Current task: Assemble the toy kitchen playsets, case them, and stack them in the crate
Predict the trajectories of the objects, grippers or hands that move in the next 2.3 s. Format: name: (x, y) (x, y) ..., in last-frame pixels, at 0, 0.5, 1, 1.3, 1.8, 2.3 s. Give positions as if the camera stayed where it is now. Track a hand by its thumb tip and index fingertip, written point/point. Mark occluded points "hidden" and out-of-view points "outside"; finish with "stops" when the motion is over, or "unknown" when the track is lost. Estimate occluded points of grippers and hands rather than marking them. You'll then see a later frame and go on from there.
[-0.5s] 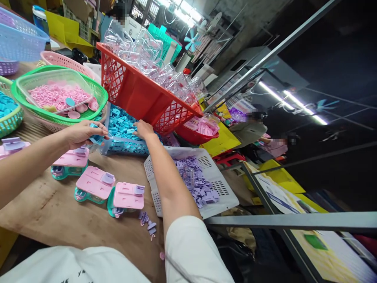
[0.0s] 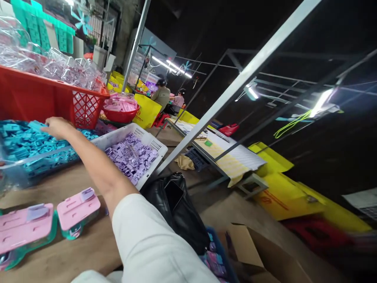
bunch of blue plastic toy parts: (7, 164) (27, 145) (48, 173) (57, 196) (47, 207) (69, 195)
small blue plastic toy part: (37, 126) (56, 144) (80, 159) (92, 191) (68, 229) (92, 196)
right hand: (35, 133)/(42, 134) (40, 134)/(39, 139) (57, 163)/(65, 155) (79, 198)/(82, 198) (68, 240)/(62, 226) (79, 206)/(79, 204)

